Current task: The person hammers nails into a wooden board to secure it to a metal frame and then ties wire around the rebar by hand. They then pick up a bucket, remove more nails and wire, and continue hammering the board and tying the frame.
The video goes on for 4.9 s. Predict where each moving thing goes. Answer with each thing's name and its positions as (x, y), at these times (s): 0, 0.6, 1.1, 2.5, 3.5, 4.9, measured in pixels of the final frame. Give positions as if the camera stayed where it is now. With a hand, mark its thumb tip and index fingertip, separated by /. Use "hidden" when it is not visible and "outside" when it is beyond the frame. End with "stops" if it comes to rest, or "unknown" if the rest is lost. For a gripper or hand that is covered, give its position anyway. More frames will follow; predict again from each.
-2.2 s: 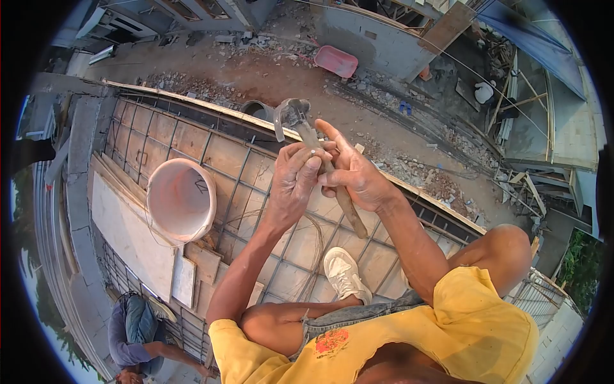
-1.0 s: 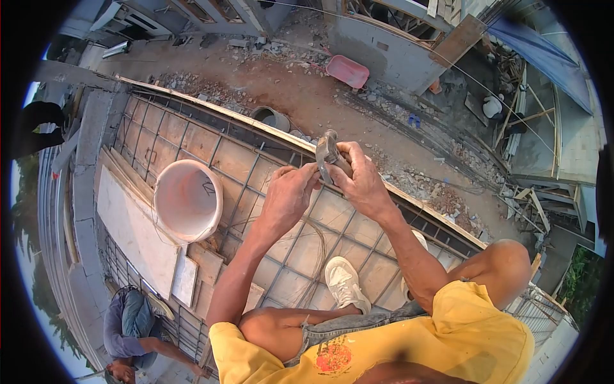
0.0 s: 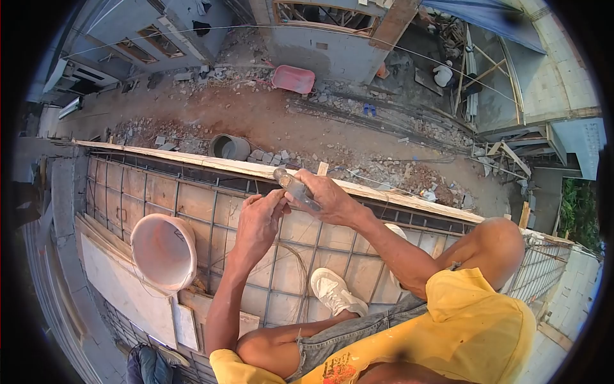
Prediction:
claw hammer with wooden handle: (303, 194) (293, 190) (351, 141) (350, 137) (319, 166) (318, 165)
left hand: (285, 204)/(288, 195) (282, 200)/(283, 204) (221, 174)/(226, 184) (233, 166)/(219, 172) stops
right hand: (288, 200)/(292, 187) (282, 196)/(288, 188) (325, 133)/(333, 138) (336, 138)/(345, 143) (304, 164)/(313, 166) (305, 166)/(314, 165)

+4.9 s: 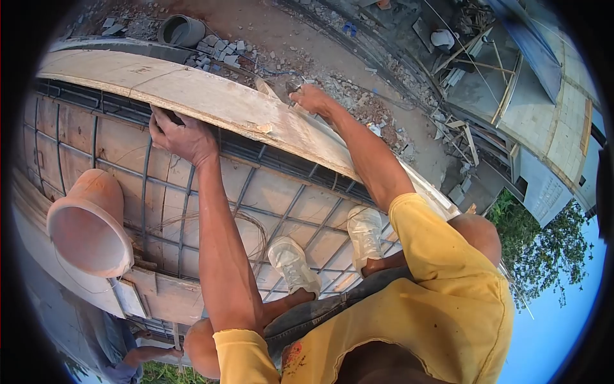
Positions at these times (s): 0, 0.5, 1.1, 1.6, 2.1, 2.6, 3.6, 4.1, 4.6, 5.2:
claw hammer with wooden handle: (307, 102) (314, 97) (346, 98) (337, 109) (330, 103) (361, 81) (326, 102) (355, 81) (337, 94) (439, 134)
left hand: (180, 101)/(152, 104) (184, 100)/(153, 105) (181, 101)/(150, 105) (178, 102)/(151, 103) (179, 100)/(150, 102) (180, 101)/(151, 103) (178, 99)/(152, 102) (180, 101)/(151, 104) (177, 98)/(150, 102) (172, 120)/(157, 104)
right hand: (290, 98)/(299, 98) (294, 85)/(303, 88) (323, 73)/(327, 82) (330, 102)/(332, 87) (325, 95)/(326, 78) (356, 71)/(365, 62) (321, 100)/(319, 81) (342, 79)/(350, 66) (328, 86)/(334, 66) (432, 144)/(430, 125)

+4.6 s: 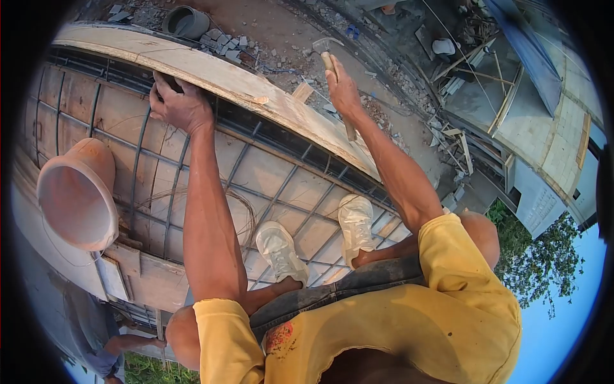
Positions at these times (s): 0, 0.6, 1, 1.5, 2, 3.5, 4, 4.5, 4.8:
claw hammer with wooden handle: (335, 81) (433, 114) (387, 208) (346, 225) (336, 220) (374, 232) (391, 301) (369, 354) (352, 305)
small metal nail: hidden hidden hidden hidden hidden hidden (86, 301) (226, 381) (250, 367)
left hand: (181, 67)/(154, 71) (173, 87)/(161, 73) (190, 222)/(188, 203) (98, 255)/(89, 240) (84, 221)/(80, 209) (81, 174)/(83, 171) (93, 315)/(83, 287) outside/(227, 375) (255, 374)/(241, 360)
right hand: (327, 71)/(334, 54) (427, 123)/(424, 106) (387, 223)/(381, 207) (358, 235)/(343, 219) (339, 234)/(326, 210) (375, 252)/(363, 226) (406, 323)/(377, 272) (373, 363)/(345, 349) (334, 322)/(330, 302)

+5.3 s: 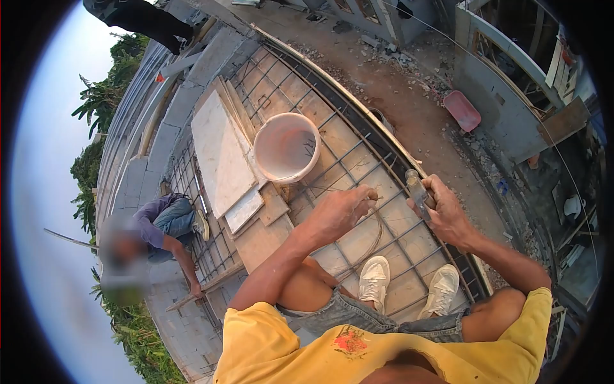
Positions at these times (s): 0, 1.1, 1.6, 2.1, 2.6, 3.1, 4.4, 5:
claw hammer with wooden handle: (423, 199) (484, 158) (465, 205) (455, 192) (465, 183) (451, 198) (493, 168) (487, 190)
small metal nail: (377, 198) (382, 200) (396, 163) hidden hidden hidden (400, 156) (431, 174)
left hand: (372, 205)/(373, 197) (382, 194)/(380, 194) (395, 174)/(392, 172) (399, 170)/(396, 170) (397, 172)/(396, 170) (397, 172)/(397, 170) (401, 147)/(401, 149) (471, 187)/(471, 192)
right hand: (411, 202)/(419, 194) (474, 159)/(474, 152) (463, 202)/(466, 198) (456, 189)/(458, 182) (461, 182)/(465, 177) (448, 196)/(450, 190) (490, 179)/(494, 152) (472, 180)/(478, 165)

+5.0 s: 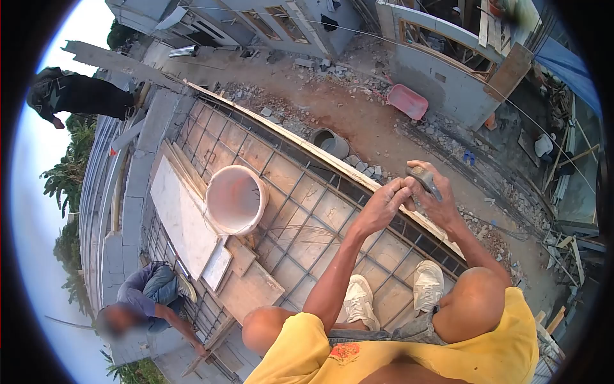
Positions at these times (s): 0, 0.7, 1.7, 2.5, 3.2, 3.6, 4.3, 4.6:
claw hammer with wooden handle: (428, 186) (433, 191) (435, 165) (427, 192) (403, 181) (402, 187) (397, 184) (404, 183)
small metal nail: (369, 188) (418, 200) (411, 160) hidden hidden hidden hidden hidden
left hand: (410, 189)/(413, 193) (414, 197)/(418, 199) (304, 169)/(303, 167) (314, 158)/(298, 155) (313, 158)/(299, 155) (315, 159)/(299, 156) stops
right hand: (408, 182)/(411, 164) (417, 186)/(417, 174) (409, 148)/(410, 141) (407, 174)/(408, 169) (390, 179)/(390, 172) (392, 185)/(392, 178) (386, 183)/(387, 177) (391, 178)/(392, 171)

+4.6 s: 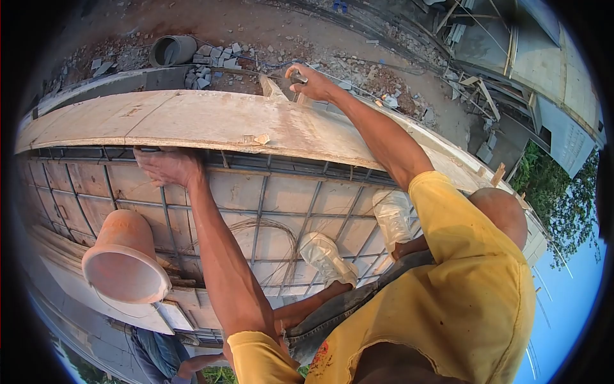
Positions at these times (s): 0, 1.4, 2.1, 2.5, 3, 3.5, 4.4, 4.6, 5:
claw hammer with wooden handle: (313, 88) (310, 97) (353, 80) (324, 67) (333, 80) (331, 65) (322, 96) (320, 98) (325, 96)
right hand: (289, 86)/(287, 75) (286, 96)/(285, 86) (318, 53)/(324, 63) (310, 74)/(313, 70) (316, 85)/(314, 68) (313, 71)/(315, 54) (293, 97)/(296, 82) (293, 99)/(294, 83) (296, 93)/(299, 78)

